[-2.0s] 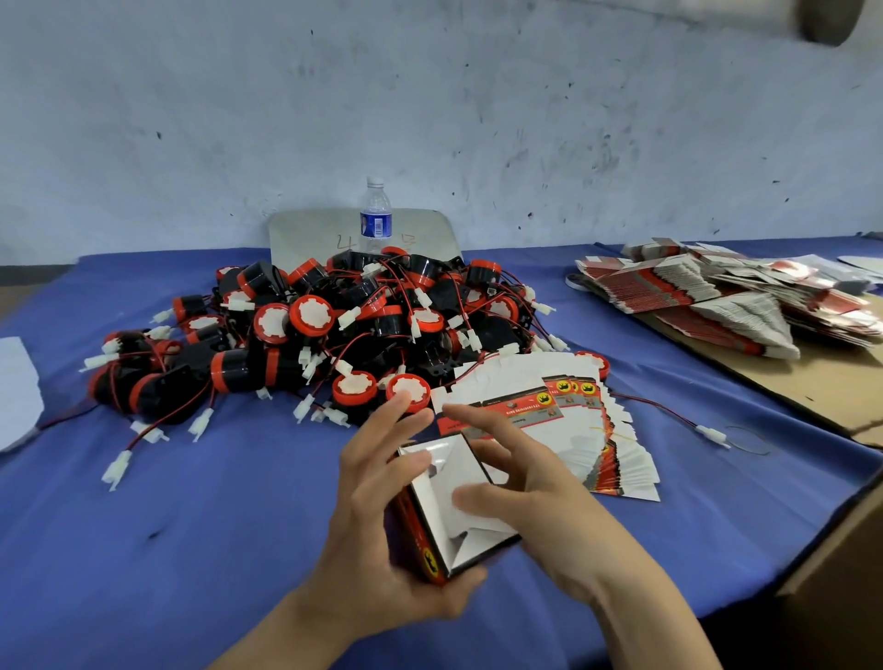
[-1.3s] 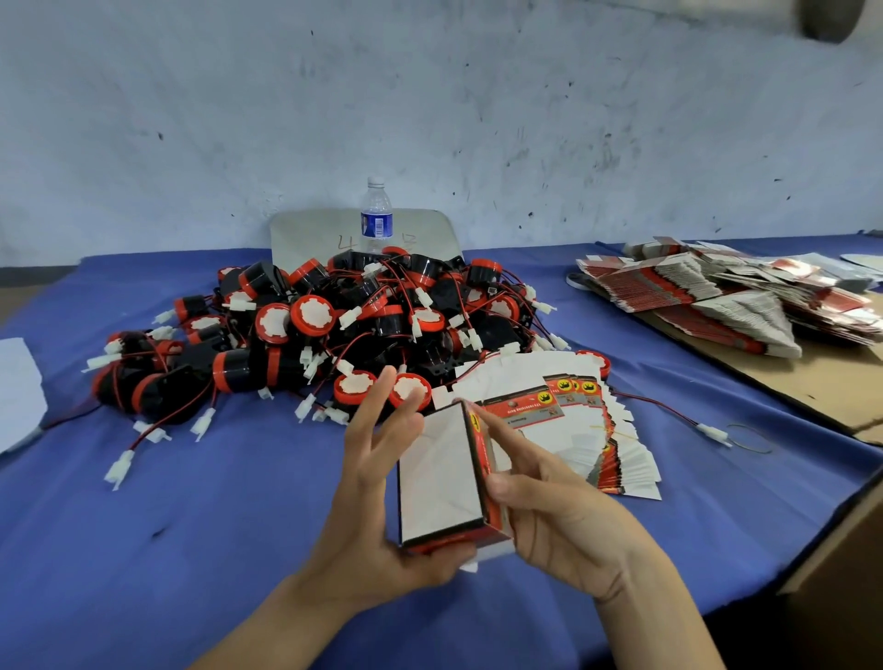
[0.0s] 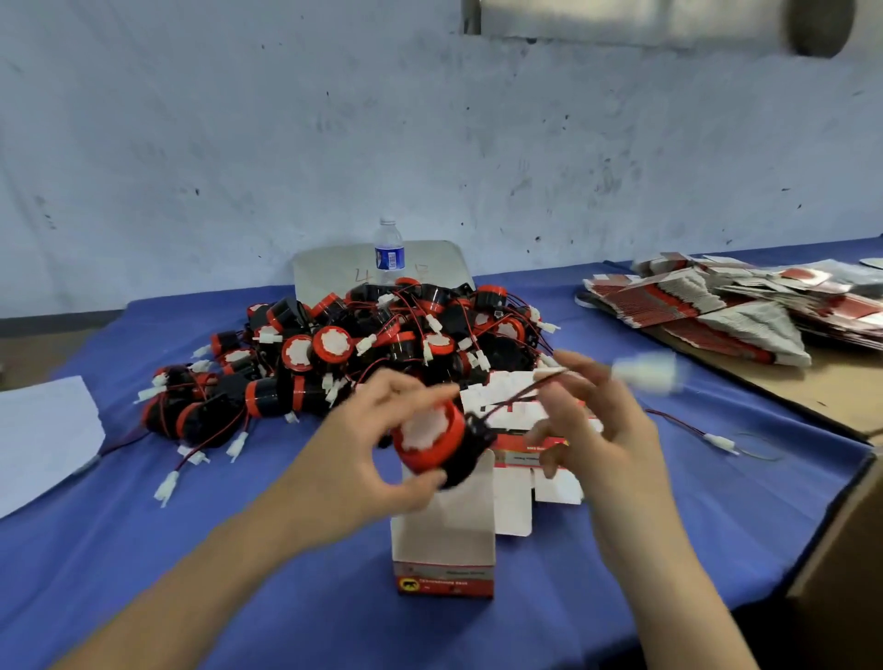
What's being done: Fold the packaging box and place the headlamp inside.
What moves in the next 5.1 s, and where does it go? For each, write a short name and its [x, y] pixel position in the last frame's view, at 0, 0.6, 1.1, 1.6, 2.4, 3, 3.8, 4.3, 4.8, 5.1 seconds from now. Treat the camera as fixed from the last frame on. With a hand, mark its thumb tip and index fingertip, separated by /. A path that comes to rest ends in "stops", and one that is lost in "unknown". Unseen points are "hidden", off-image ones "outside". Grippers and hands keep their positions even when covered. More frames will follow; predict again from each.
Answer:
red and white packaging box: [444, 539] [444, 539] [453, 533] [446, 507] [440, 501] [449, 501] [448, 501] [450, 497] [463, 510] [458, 506]
red and black headlamp: [441, 439] [433, 502] [437, 536] [448, 520] [445, 518] [444, 517] hidden hidden hidden hidden
left hand: [446, 474]/[463, 386] [432, 521]/[467, 460] [474, 540]/[458, 515] [462, 517]/[453, 525] [457, 530]/[461, 521] [466, 533]/[450, 444] [465, 525]/[482, 480] [436, 586]/[468, 513] [445, 524]/[491, 509] [446, 527]/[481, 508]
right hand: [523, 389]/[539, 371] [503, 424]/[496, 408] [467, 443]/[472, 445] [467, 470]/[446, 422] [454, 507]/[449, 498] [473, 514]/[469, 520] [487, 522]/[479, 484] [484, 516]/[472, 521] [490, 451]/[479, 467] [480, 465]/[468, 453]

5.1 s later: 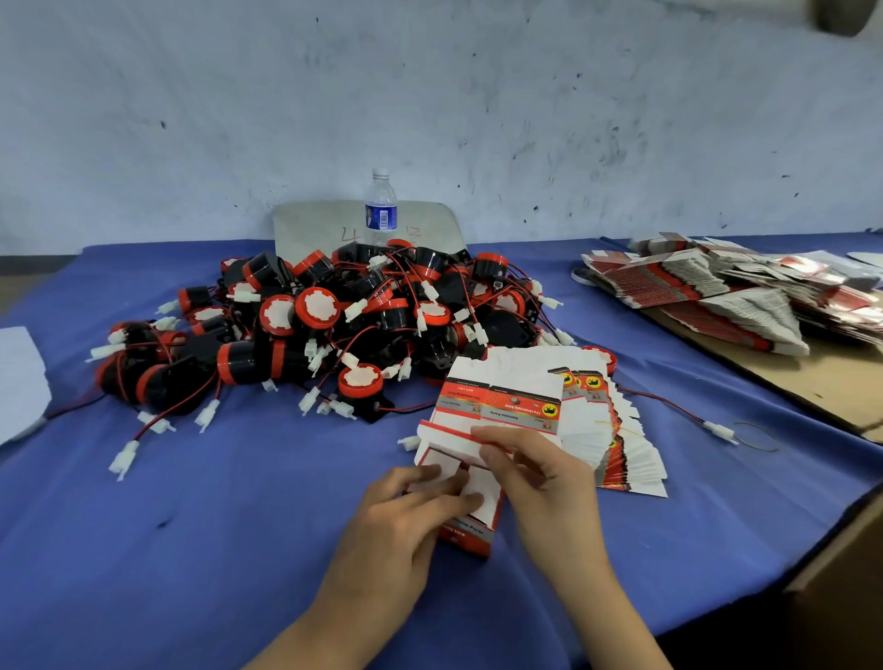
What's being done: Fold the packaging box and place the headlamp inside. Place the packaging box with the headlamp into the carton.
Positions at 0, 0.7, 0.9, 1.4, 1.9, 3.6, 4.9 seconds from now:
red and white packaging box: [498, 407] [498, 407] [498, 407] [498, 407] [498, 407] [495, 407] [525, 438]
left hand: [441, 514]/[480, 496] [433, 492]/[447, 482] [431, 493]/[446, 483] [429, 491]/[436, 490] [418, 508]/[435, 502] [480, 476]/[419, 405] [498, 472]/[489, 464]
right hand: [481, 449]/[471, 437] [465, 507]/[452, 484] [463, 511]/[449, 489] [464, 512]/[462, 508] [478, 534]/[457, 505] outside/[863, 336] [519, 451]/[552, 391]

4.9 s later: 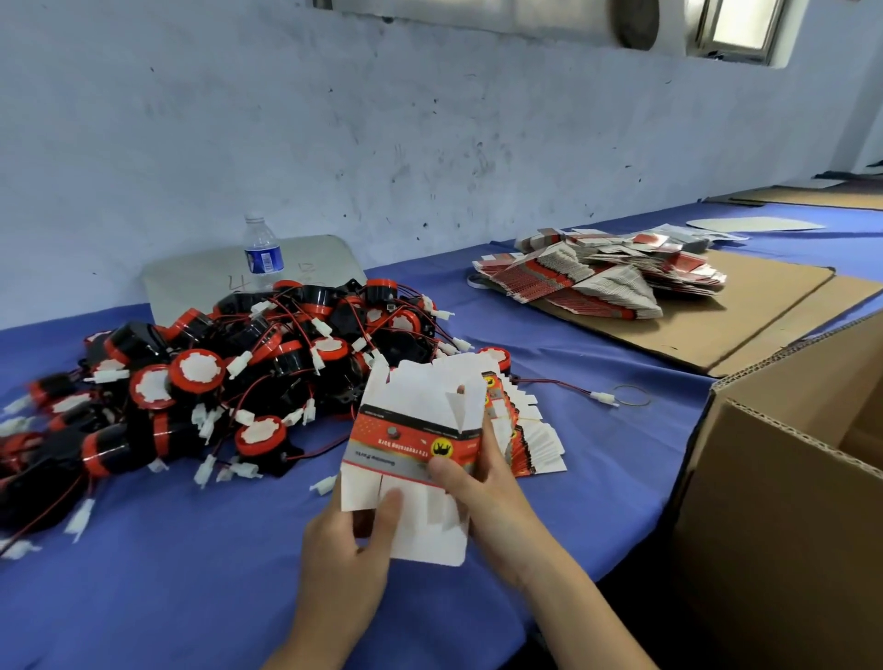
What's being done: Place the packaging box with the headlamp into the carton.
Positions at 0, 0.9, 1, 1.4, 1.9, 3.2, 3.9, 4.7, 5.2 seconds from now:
red and white packaging box: [414, 456] [386, 475] [386, 476] [396, 489] [414, 492] [423, 513] [424, 534] [401, 522] [355, 514]
red and black headlamp: [263, 445] [263, 445] [263, 445] [263, 445] [263, 445] [263, 445] [267, 445] [233, 467] [295, 506]
left hand: [402, 494]/[393, 489] [430, 512]/[378, 432] [437, 516]/[382, 432] [430, 537]/[394, 461] [454, 552]/[378, 422] [467, 554]/[426, 491] [300, 460]/[281, 422] [273, 437]/[236, 445] [311, 501]/[305, 468]
right hand: [412, 469]/[439, 403] [397, 481]/[407, 389] [395, 484]/[409, 388] [393, 487]/[392, 442] [403, 474]/[413, 480] [452, 446]/[424, 420] [434, 477]/[411, 478] [419, 440]/[347, 518] [371, 482]/[365, 511]

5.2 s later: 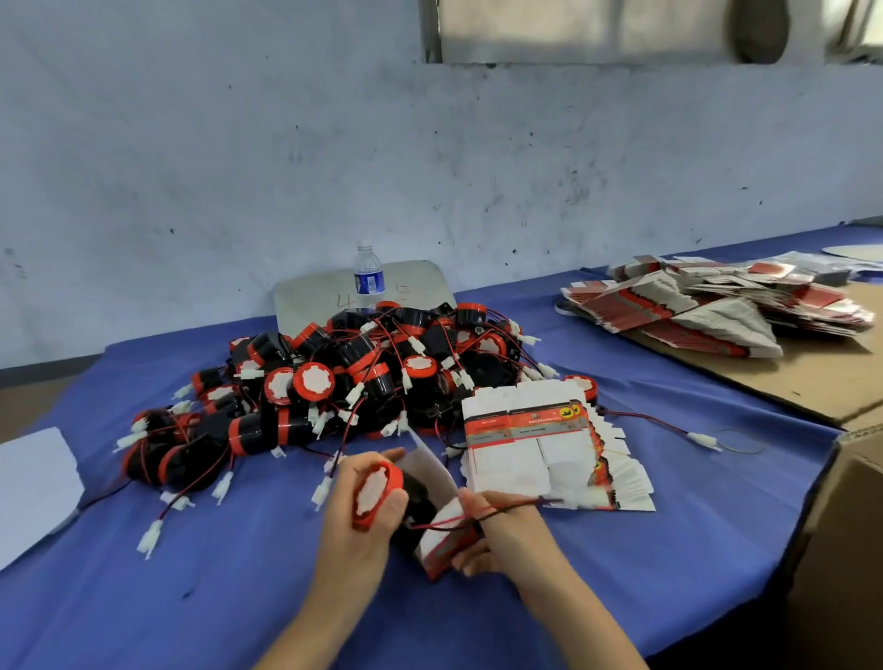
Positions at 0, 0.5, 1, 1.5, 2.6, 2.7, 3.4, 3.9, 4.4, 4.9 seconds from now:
red and white packaging box: [439, 518] [413, 510] [411, 510] [413, 510] [419, 505] [419, 504] [424, 496] stops
red and black headlamp: [389, 500] [380, 499] [388, 503] [394, 505] [412, 513] [412, 512] [421, 516] [425, 522] [415, 503] [418, 508]
left hand: [406, 496]/[400, 468] [419, 491]/[375, 465] [401, 514]/[404, 470] [437, 521]/[408, 470] [443, 526]/[429, 488] [445, 530]/[424, 469] [439, 520]/[435, 473] [457, 537]/[439, 497] [445, 531]/[452, 491] [450, 532]/[455, 483]
right hand: [454, 491]/[447, 517] [470, 521]/[451, 472] [442, 472]/[423, 460] [436, 478]/[416, 463] [441, 470]/[450, 497] [443, 480]/[463, 507] [443, 490]/[448, 486] [435, 489]/[447, 498] [439, 483]/[441, 494] [440, 480]/[451, 465]

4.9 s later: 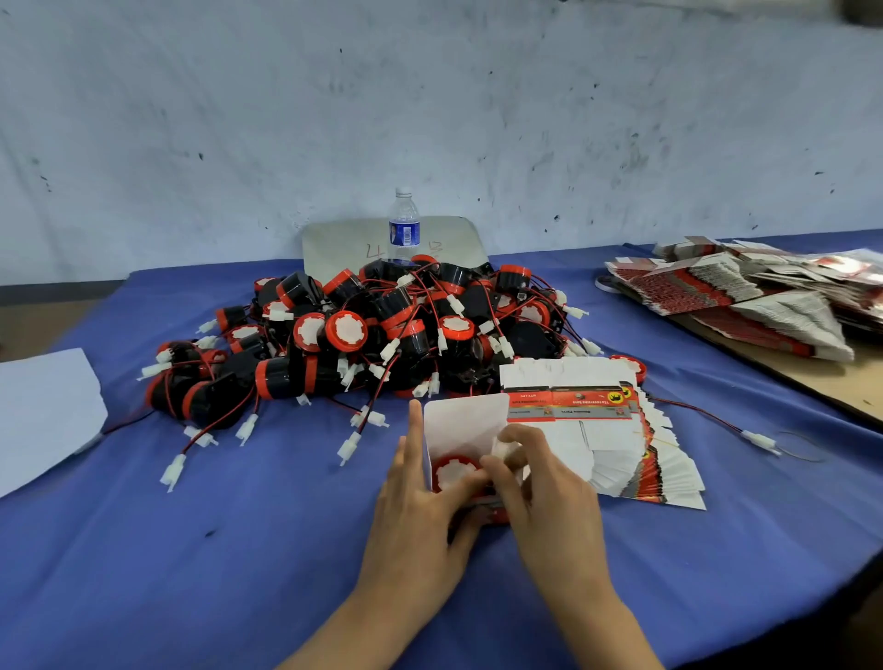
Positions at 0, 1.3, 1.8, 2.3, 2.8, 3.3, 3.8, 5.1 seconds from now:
red and white packaging box: [469, 467] [461, 451] [459, 456] [468, 473] [470, 496] [459, 495] [458, 498] [499, 461]
left hand: [486, 505]/[498, 456] [465, 491]/[457, 427] [455, 493]/[462, 434] [484, 510]/[470, 478] [478, 490]/[485, 492] [452, 488]/[446, 431] [414, 487]/[460, 455] [444, 488]/[434, 422]
right hand: [484, 451]/[496, 436] [480, 544]/[464, 485] [481, 493]/[463, 459] [498, 434]/[506, 396] [464, 465]/[459, 460] [459, 494]/[452, 461] [455, 515]/[444, 471] [506, 494]/[526, 422]

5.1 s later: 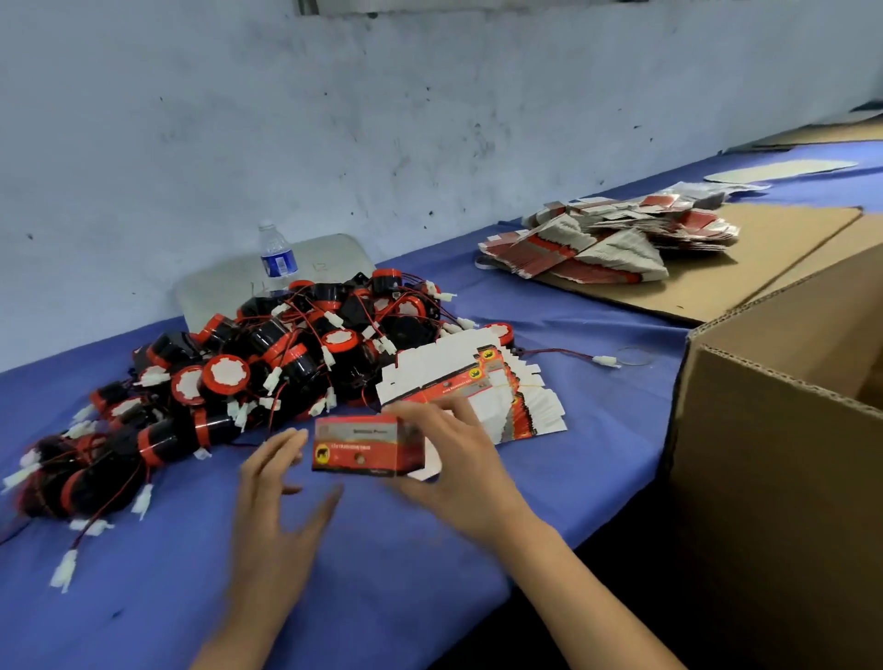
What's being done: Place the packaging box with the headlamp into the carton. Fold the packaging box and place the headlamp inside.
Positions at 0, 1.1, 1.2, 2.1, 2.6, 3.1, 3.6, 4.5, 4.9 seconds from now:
red and white packaging box: hidden [436, 396] [435, 397] [319, 436] [308, 447] [294, 464] [313, 471] [309, 477] [291, 480]
left hand: [337, 488]/[307, 432] [322, 483]/[316, 440] [322, 483]/[315, 439] [299, 495]/[268, 427] [312, 480]/[262, 428] [328, 476]/[307, 442] [353, 518]/[301, 443] [341, 522]/[260, 432] [317, 493]/[280, 430]
right hand: [381, 472]/[381, 406] [389, 470]/[431, 390] [405, 459]/[431, 391] [406, 466]/[384, 395] [346, 473]/[386, 408] [316, 504]/[345, 415] [357, 453]/[364, 404] [342, 470]/[343, 384] [320, 463]/[323, 460]

